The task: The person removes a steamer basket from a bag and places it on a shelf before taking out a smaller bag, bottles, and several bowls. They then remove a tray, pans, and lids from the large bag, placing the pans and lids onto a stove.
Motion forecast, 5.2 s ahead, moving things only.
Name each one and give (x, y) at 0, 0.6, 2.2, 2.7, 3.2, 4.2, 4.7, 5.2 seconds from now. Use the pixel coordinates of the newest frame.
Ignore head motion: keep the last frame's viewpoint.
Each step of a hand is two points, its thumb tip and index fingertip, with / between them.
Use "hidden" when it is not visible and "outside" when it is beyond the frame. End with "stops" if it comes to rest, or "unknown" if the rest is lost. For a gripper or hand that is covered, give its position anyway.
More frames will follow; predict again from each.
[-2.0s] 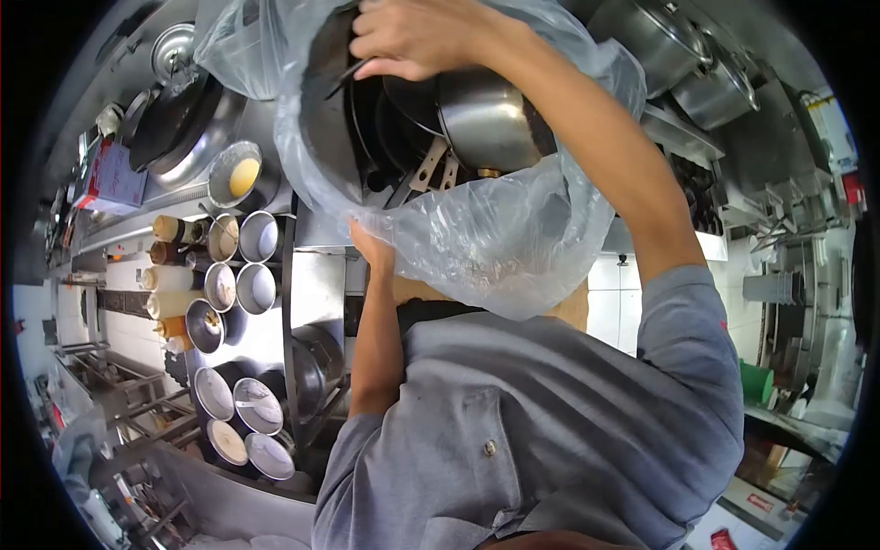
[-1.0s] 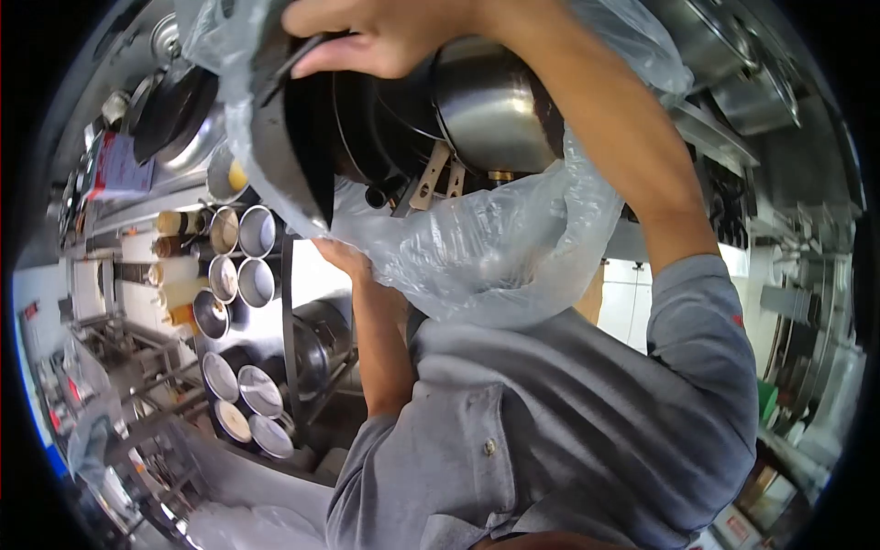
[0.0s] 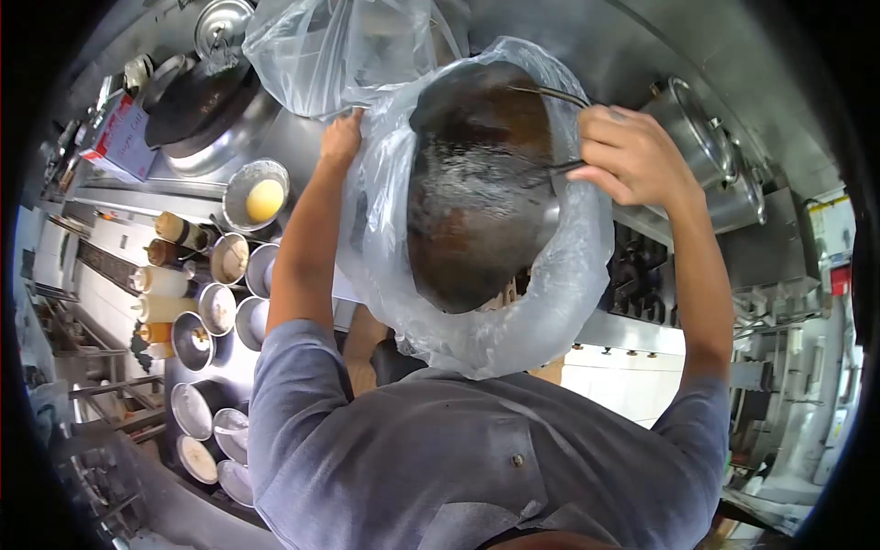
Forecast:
large clear plastic bag: (474, 234) (468, 231) hidden (424, 234) (433, 231) (472, 264) (472, 270) (466, 248)
dark wok with loop handles: (481, 186) (483, 181) hidden (582, 121) (572, 111) hidden hidden hidden
left hand: (354, 120)/(357, 111) (339, 183)/(330, 182) unknown
right hand: (578, 181)/(602, 160) (575, 160)/(594, 140) unknown

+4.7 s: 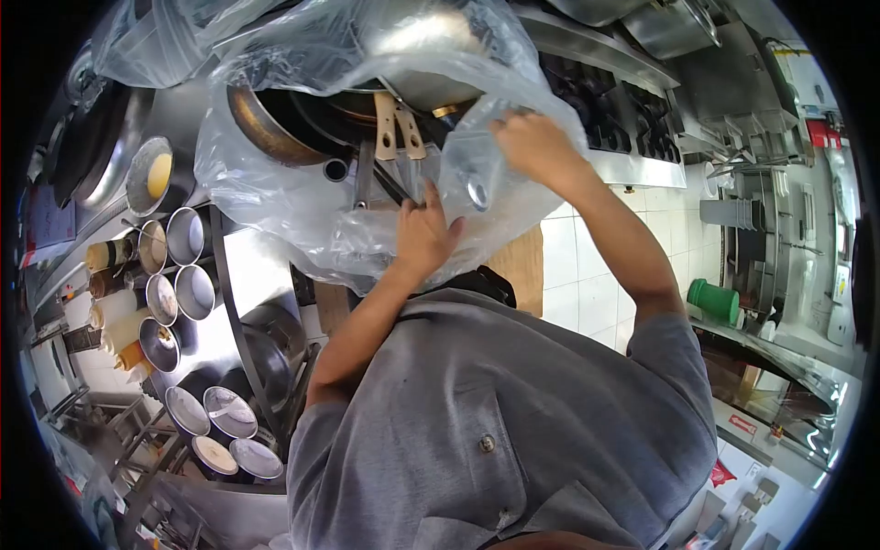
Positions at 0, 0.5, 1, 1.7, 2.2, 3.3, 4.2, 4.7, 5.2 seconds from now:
large clear plastic bag: (392, 144) (384, 127) (392, 105) (396, 98) (405, 79) (372, 105) stops
steel pressure cooker pot with black handle: (429, 55) (429, 55) (436, 42) (463, 20) (407, 50) (722, 333) (602, 274) (617, 227) (612, 197)
left hand: (455, 220)/(445, 191) (510, 274)/(509, 235) (436, 87)/(447, 77) outside unknown
right hand: (513, 146)/(504, 132) (521, 178)/(516, 172) (446, 139)/(446, 132) (471, 148)/(480, 147) (511, 202)/(518, 186) (614, 327)/(615, 327) (540, 295)/(537, 298) (556, 242)/(558, 242) (565, 189)/(564, 188)

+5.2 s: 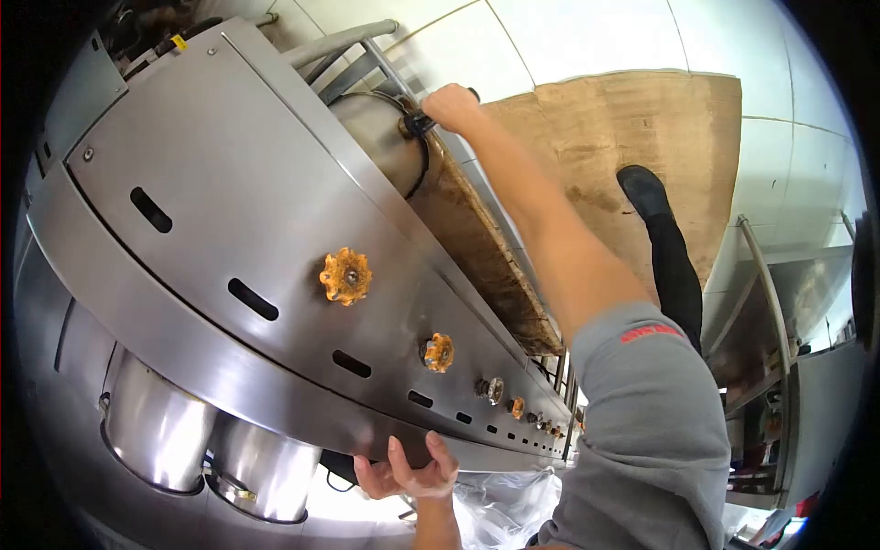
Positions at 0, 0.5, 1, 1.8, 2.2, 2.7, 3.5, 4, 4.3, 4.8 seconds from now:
large clear plastic bag: (502, 509) (502, 509) (502, 509) (494, 504) (494, 496) (492, 508) (481, 511) stops
steel pressure cooker pot with black handle: (378, 140) (397, 130) stops
glass lid with black knob: (475, 526) (475, 526) (475, 526) (475, 526) (475, 526) (465, 503) outside outside (702, 320) (457, 128)
left hand: (426, 437)/(389, 441) (420, 444)/(396, 444) outside (542, 537)/(541, 534) (536, 536)/(536, 532) (546, 541)/(545, 539) outside/(531, 549) outside (478, 527)/(464, 527) (444, 437)/(397, 446)
right hand: (439, 110)/(438, 109) (543, 175)/(531, 162) (672, 372)/(680, 365) (478, 546)/(466, 546) (486, 539)/(480, 535) (454, 505)/(444, 500) outside outside (693, 300)/(716, 261) (427, 169)/(423, 149)

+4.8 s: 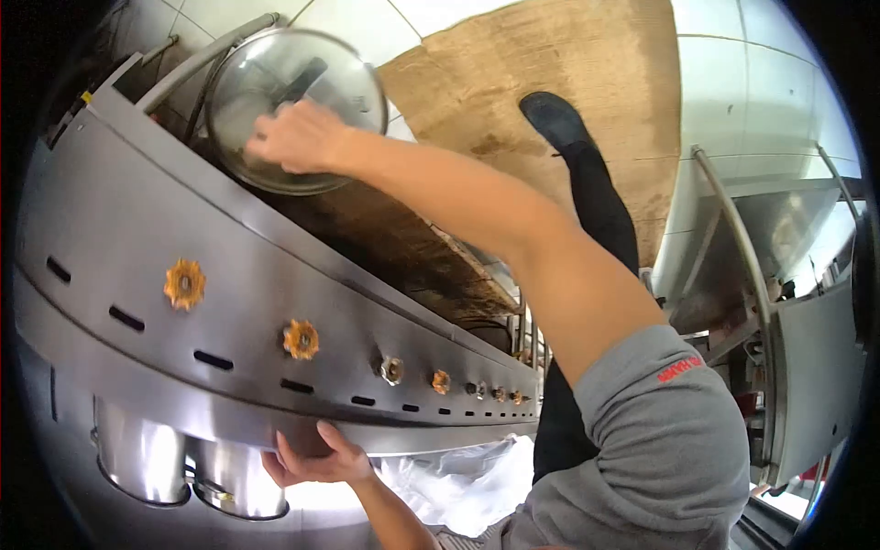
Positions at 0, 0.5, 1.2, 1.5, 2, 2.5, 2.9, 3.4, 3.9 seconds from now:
large clear plastic bag: (461, 484) (461, 484) (461, 484) (461, 484) (461, 471) (456, 444) (453, 404) stops
glass lid with black knob: (296, 110) (211, 163) hidden hidden hidden hidden hidden hidden hidden
left hand: (317, 425)/(275, 435) (327, 416)/(280, 416) (322, 442)/(281, 442) (370, 516)/(338, 513) (497, 533)/(495, 533) (489, 514)/(484, 509) (486, 514)/(478, 504) (604, 453)/(603, 444) (612, 444)/(610, 434)
right hand: (276, 159)/(268, 140) (213, 211)/(214, 206) (340, 199)/(328, 184) (512, 414)/(516, 405) (500, 535)/(497, 532) (454, 526)/(447, 524) (474, 494)/(459, 483) stops

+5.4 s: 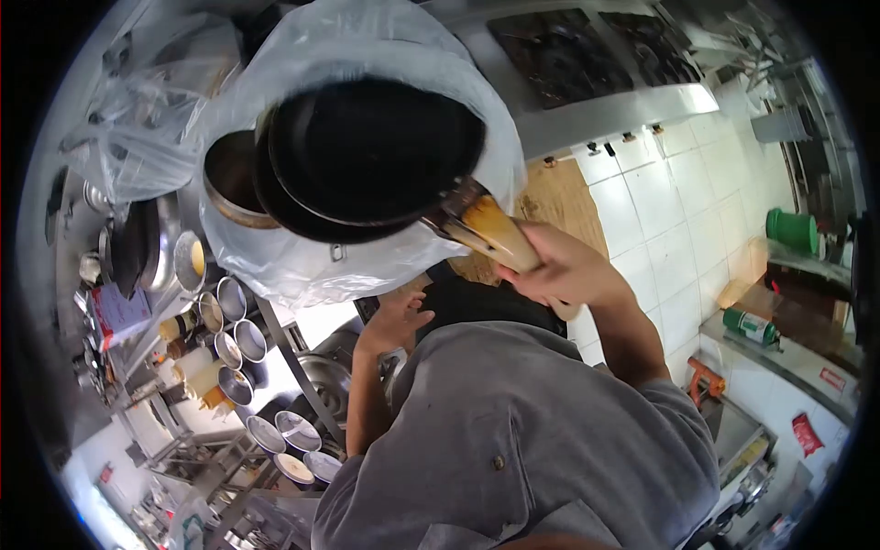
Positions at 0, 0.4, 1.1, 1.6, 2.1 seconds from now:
large clear plastic bag: (357, 158) (357, 158) (348, 150) (340, 97) (251, 222)
pair of small black frying pans with wooden handles: (371, 158) (603, 202) (561, 270) (542, 250) (459, 191)
left hand: (429, 315)/(419, 296) (507, 300)/(499, 280) (502, 150)/(508, 154) (493, 202)/(500, 200) (394, 292)/(395, 308)
right hand: (518, 284)/(491, 255) (651, 340)/(639, 318) (637, 334)/(620, 306) (564, 296)/(560, 288) (461, 222)/(461, 215)

